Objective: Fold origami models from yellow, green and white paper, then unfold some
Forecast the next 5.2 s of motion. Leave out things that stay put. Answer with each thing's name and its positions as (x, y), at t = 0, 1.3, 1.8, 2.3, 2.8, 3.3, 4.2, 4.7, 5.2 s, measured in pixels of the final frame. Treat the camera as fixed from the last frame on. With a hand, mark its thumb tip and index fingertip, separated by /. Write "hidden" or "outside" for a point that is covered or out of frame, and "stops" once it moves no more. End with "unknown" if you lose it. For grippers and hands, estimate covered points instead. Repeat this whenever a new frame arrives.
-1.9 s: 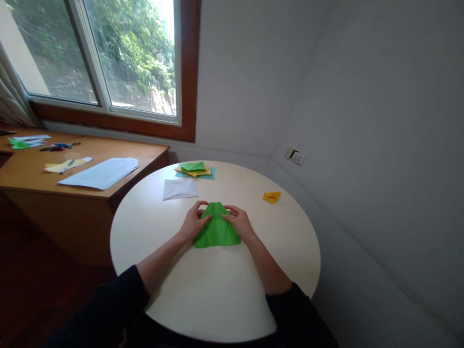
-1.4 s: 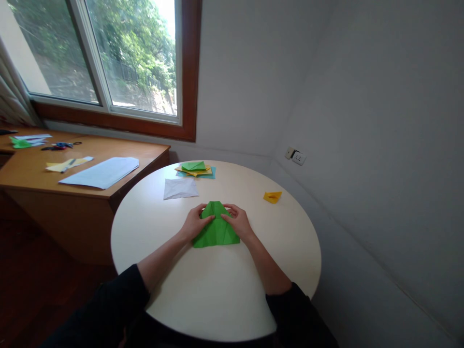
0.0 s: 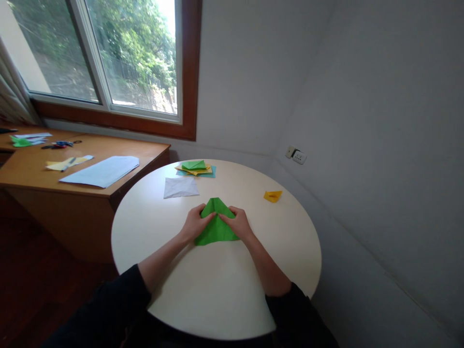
green paper airplane: (217, 223) (212, 212) (215, 212) (217, 206) (223, 203) (225, 199) stops
left hand: (215, 213)/(211, 216) (210, 200)/(212, 207) (208, 200)/(209, 203) (208, 199)/(213, 200) (215, 206)/(213, 206) (212, 204)/(210, 205) (209, 203)/(204, 206) (209, 203)/(204, 206) (212, 205)/(208, 208)
right hand: (219, 214)/(227, 219) (216, 218)/(211, 208) (221, 210)/(224, 199) (224, 207)/(222, 206) (231, 203)/(234, 196) (229, 204)/(230, 205) (239, 200)/(239, 200) (239, 199)/(238, 202) (243, 198)/(243, 202)

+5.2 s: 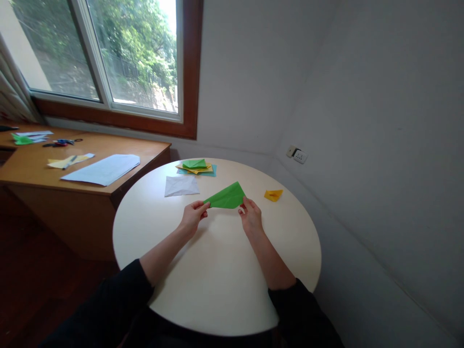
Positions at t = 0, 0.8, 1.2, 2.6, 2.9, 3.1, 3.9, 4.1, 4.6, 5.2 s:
green paper airplane: (227, 197) (228, 201) (226, 199) (222, 197) (223, 198) (223, 199) (223, 201) (222, 202) (221, 205) (222, 206)
left hand: (212, 203)/(209, 206) (219, 209)/(214, 212) (217, 207)/(212, 210) (203, 195)/(201, 189) (208, 198)/(208, 195) (215, 206)/(214, 198) (213, 204)/(212, 201) (213, 203)/(212, 202) (213, 203)/(211, 205) (211, 201)/(213, 202)
right hand: (243, 197)/(244, 201) (221, 207)/(223, 207) (232, 201)/(234, 201) (233, 202)/(237, 207) (234, 201)/(239, 207) (234, 201)/(238, 207) (242, 199)/(241, 199) (238, 203)/(241, 193) (231, 209)/(233, 200) (231, 203)/(229, 201)

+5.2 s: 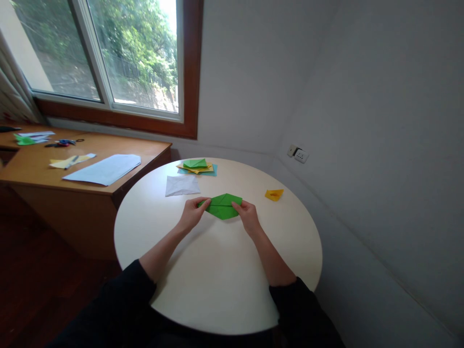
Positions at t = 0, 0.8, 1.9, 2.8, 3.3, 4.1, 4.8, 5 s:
left hand: (212, 200)/(213, 202) (208, 199)/(212, 198) (205, 202)/(210, 204) (216, 210)/(214, 203) (216, 209)/(214, 205) (216, 209)/(214, 206) (216, 205)/(216, 201) (215, 205)/(216, 202)
right hand: (232, 203)/(230, 200) (231, 203)/(236, 201) (236, 204)/(234, 203) (226, 213)/(227, 202) (226, 210)/(227, 205) (226, 210)/(227, 205) (228, 207)/(229, 203) (228, 206)/(231, 202)

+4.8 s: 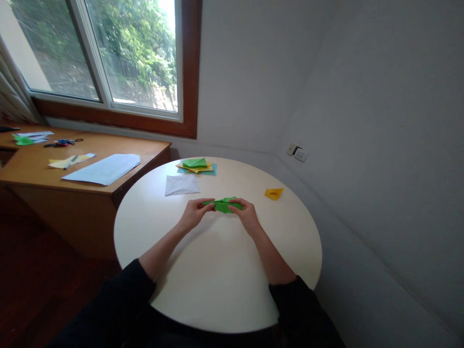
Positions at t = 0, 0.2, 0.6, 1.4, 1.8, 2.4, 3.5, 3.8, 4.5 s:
left hand: (216, 204)/(216, 200) (215, 204)/(216, 202) (213, 203)/(214, 205) (216, 212)/(220, 214) (216, 212)/(219, 216) (215, 209)/(217, 207) (213, 207)/(214, 205) (213, 207)/(214, 208) (210, 203)/(211, 199)
right hand: (228, 206)/(229, 202) (228, 205)/(231, 201) (231, 203)/(235, 196) (220, 210)/(217, 208) (219, 209)/(218, 212) (222, 208)/(220, 211) (223, 207)/(222, 209) (222, 207)/(222, 209) (226, 204)/(225, 207)

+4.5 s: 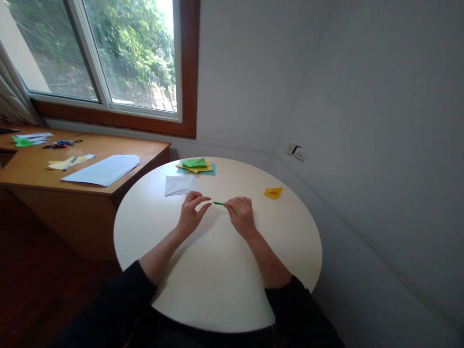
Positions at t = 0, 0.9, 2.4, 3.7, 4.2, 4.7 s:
green paper airplane: (220, 204) (218, 208) (222, 195) (239, 196) stops
left hand: (210, 203)/(211, 200) (215, 209)/(217, 209) (203, 195)/(204, 196) (223, 199)/(221, 198) (223, 200)/(225, 202) (224, 201)/(225, 200)
right hand: (226, 204)/(224, 207) (218, 209)/(218, 212) (243, 197)/(241, 199) (230, 205)/(231, 203) stops

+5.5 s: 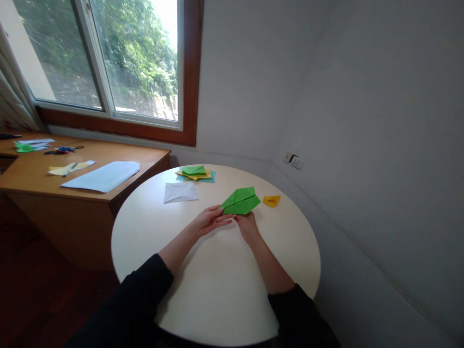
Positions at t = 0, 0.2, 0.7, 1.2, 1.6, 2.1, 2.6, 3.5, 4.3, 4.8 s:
green paper airplane: (241, 201) (240, 204) (232, 198) (228, 196) (228, 196) (226, 195) (226, 196) (225, 195) (231, 204) (222, 218)
left hand: (224, 209)/(228, 207) (224, 208)/(227, 207) (219, 204)/(219, 202) (216, 203)/(215, 202) (216, 202)/(214, 201) (215, 201)/(212, 202) (208, 198)/(210, 201) (205, 196)/(208, 201) (217, 205)/(220, 210) (210, 203)/(214, 208)
right hand: (233, 212)/(234, 210) (232, 212)/(235, 208) (232, 211)/(233, 209) (231, 211)/(232, 207) (231, 211)/(231, 207) (231, 210)/(231, 206) (231, 210)/(231, 207) (231, 210)/(231, 207) (246, 207)/(245, 204) (232, 215)/(225, 207)

